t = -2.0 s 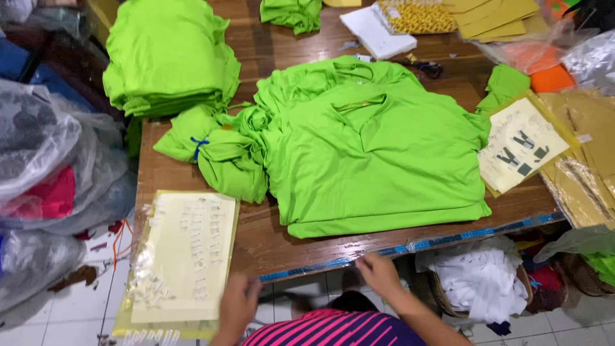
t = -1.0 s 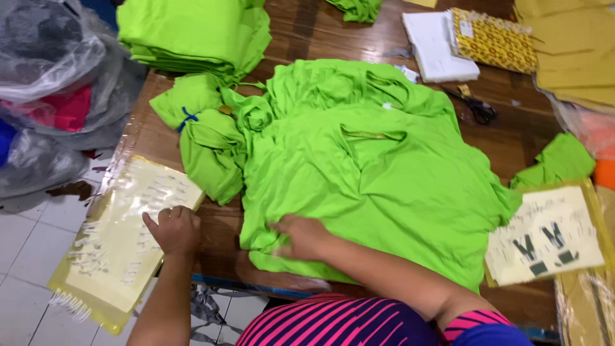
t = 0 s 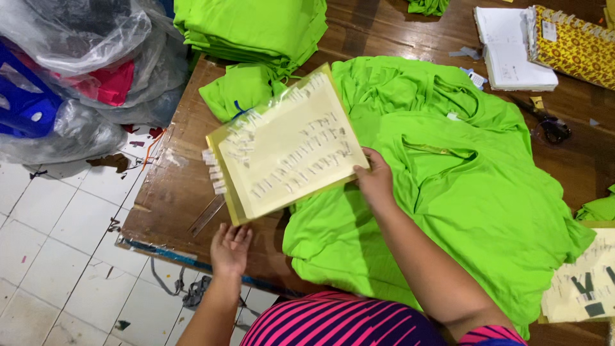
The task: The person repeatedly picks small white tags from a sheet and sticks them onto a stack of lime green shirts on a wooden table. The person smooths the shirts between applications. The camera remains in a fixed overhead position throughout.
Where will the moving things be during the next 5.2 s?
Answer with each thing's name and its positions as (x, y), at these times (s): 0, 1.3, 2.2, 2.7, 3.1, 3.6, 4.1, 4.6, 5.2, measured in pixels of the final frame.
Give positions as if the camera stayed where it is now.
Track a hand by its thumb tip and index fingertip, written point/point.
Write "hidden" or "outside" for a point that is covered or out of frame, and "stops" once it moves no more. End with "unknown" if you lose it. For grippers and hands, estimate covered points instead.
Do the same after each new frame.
yellow plastic folder covered with white tags: (286, 144) (267, 130) (247, 98) (258, 83) stops
yellow plastic folder with garment picture sheet: (586, 277) (586, 277) (586, 277) (582, 274) outside outside (557, 238) (543, 283) (571, 306)
left hand: (223, 227)/(226, 226) (232, 189)/(216, 173) (246, 171)/(226, 153) (263, 173)/(245, 165) (439, 212)/(441, 203) (469, 177)/(471, 156) (471, 261)/(462, 237) (496, 242)/(504, 224) (529, 274)/(540, 247)
right hand: (355, 167)/(360, 148) (309, 115)/(297, 110) (426, 142)/(428, 123) (586, 324)/(572, 318) outside outside (611, 295)/outside outside outside

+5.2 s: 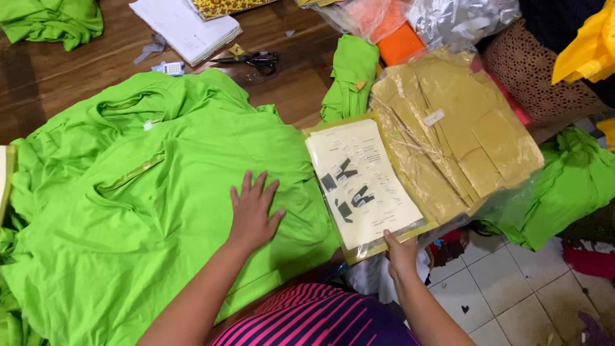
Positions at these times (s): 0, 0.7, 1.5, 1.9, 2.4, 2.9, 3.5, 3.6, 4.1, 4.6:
yellow plastic folder with garment picture sheet: (365, 185) (364, 190) (342, 195) stops
lime green shirt: (178, 221) (178, 221) (178, 221) (178, 221) (178, 221) (173, 234) (172, 233) (176, 232) (165, 241) (128, 234)
left hand: (283, 209)/(278, 181) (306, 239)/(300, 195) (214, 210)/(181, 180) (215, 215)/(192, 178) (215, 211)/(200, 181) (224, 205)/(202, 176) (267, 192)/(245, 157) (255, 182)/(248, 154) (262, 178)/(242, 161) (92, 244)/(86, 238)
right hand: (381, 230)/(395, 226) (338, 171)/(339, 169) (228, 175)/(224, 171) (219, 177)/(214, 177) (210, 179)/(217, 176) (311, 180)/(318, 178) (254, 227)/(252, 213) (257, 234)/(254, 208) (285, 227)/(293, 207) (252, 239)/(244, 227)

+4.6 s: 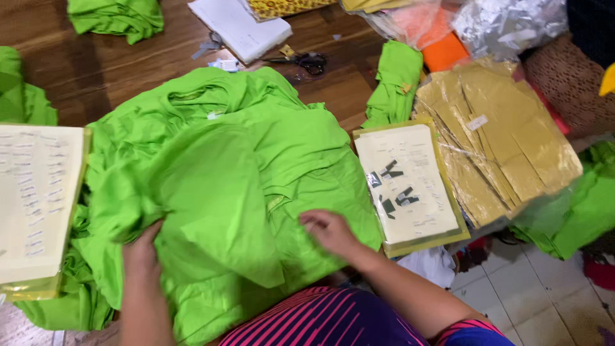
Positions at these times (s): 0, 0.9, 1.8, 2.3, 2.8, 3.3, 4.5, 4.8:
left hand: (166, 223)/(156, 217) (277, 193)/(279, 180) (275, 184)/(276, 177) (275, 186)/(276, 178) (274, 185)/(274, 178) (274, 184)/(275, 178) (281, 168)/(280, 164) (281, 168)/(279, 165)
right hand: (310, 228)/(302, 216) (383, 178)/(381, 174) (392, 156)/(391, 155) (388, 162)/(387, 157) (383, 171)/(382, 161) (389, 171)/(388, 168) (295, 193)/(299, 191) (294, 192)/(304, 188)

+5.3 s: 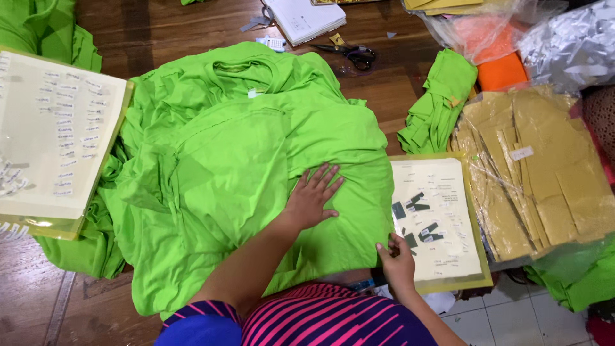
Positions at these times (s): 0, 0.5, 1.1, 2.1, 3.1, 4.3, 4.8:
lime green shirt: (341, 211) (338, 212) (235, 191) (213, 193) (204, 202) stops
left hand: (339, 215)/(343, 177) (283, 203)/(272, 167) (163, 160)/(192, 137) (175, 164)/(180, 150) (247, 183)/(235, 150) (280, 190)/(288, 175) (293, 204)/(296, 191)
right hand: (379, 244)/(392, 234) (396, 248)/(401, 252) (214, 259)/(211, 216) (258, 238)/(253, 223) (406, 205)/(409, 200) (305, 182)/(301, 175) (307, 186)/(299, 172)

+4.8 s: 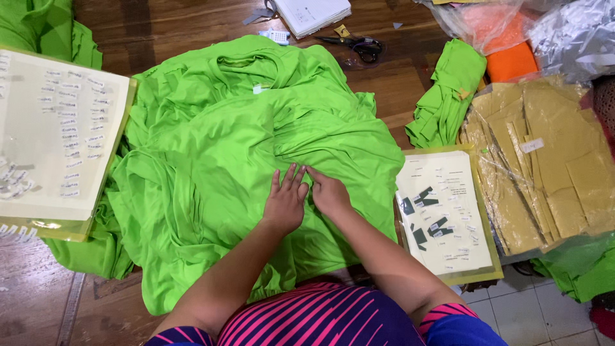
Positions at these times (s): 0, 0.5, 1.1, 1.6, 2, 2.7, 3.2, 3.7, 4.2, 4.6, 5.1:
lime green shirt: (336, 197) (336, 197) (339, 202) (341, 197) (333, 198) (202, 207) (197, 208) (178, 220) stops
left hand: (301, 201)/(303, 188) (322, 208)/(315, 184) (348, 206)/(347, 178) (392, 227)/(391, 188) (370, 178)/(385, 154) (136, 192)/(96, 170) (222, 185)/(202, 152) (183, 189)/(158, 164) (185, 189)/(158, 162) (189, 191)/(160, 169) (225, 262)/(215, 244)
right hand: (314, 182)/(305, 169) (391, 159)/(398, 147) (378, 240)/(390, 230) (366, 249)/(373, 241) (360, 250)/(366, 222) (198, 297)/(183, 251) (209, 324)/(185, 305) (323, 152)/(322, 142) (316, 181)/(313, 156) (440, 180)/(434, 171) (440, 170)/(445, 172)

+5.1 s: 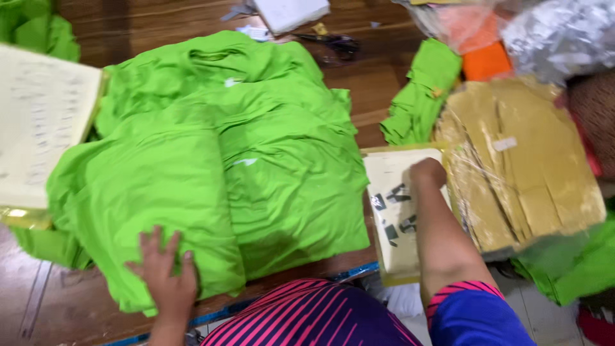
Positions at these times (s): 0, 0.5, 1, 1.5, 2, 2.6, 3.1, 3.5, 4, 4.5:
lime green shirt: (296, 197) (296, 197) (296, 197) (296, 197) (296, 197) (296, 197) (296, 197) (296, 194) (290, 202) (269, 200)
left hand: (191, 252)/(182, 233) (267, 174)/(258, 155) (244, 158)/(240, 153) (267, 181)/(278, 175) (272, 195)/(280, 186) (281, 200)/(282, 187) (340, 212)/(357, 203) (348, 217)/(354, 213) (362, 213)/(355, 194) (288, 165)/(292, 132)
right hand: (418, 167)/(423, 169) (316, 156)/(319, 135) (302, 146)/(314, 123) (299, 175)/(293, 168) (292, 168)/(288, 165) (317, 176)/(320, 174) (361, 239)/(370, 238) (362, 243)/(369, 240) (360, 243)/(365, 240) (291, 241)/(296, 230)

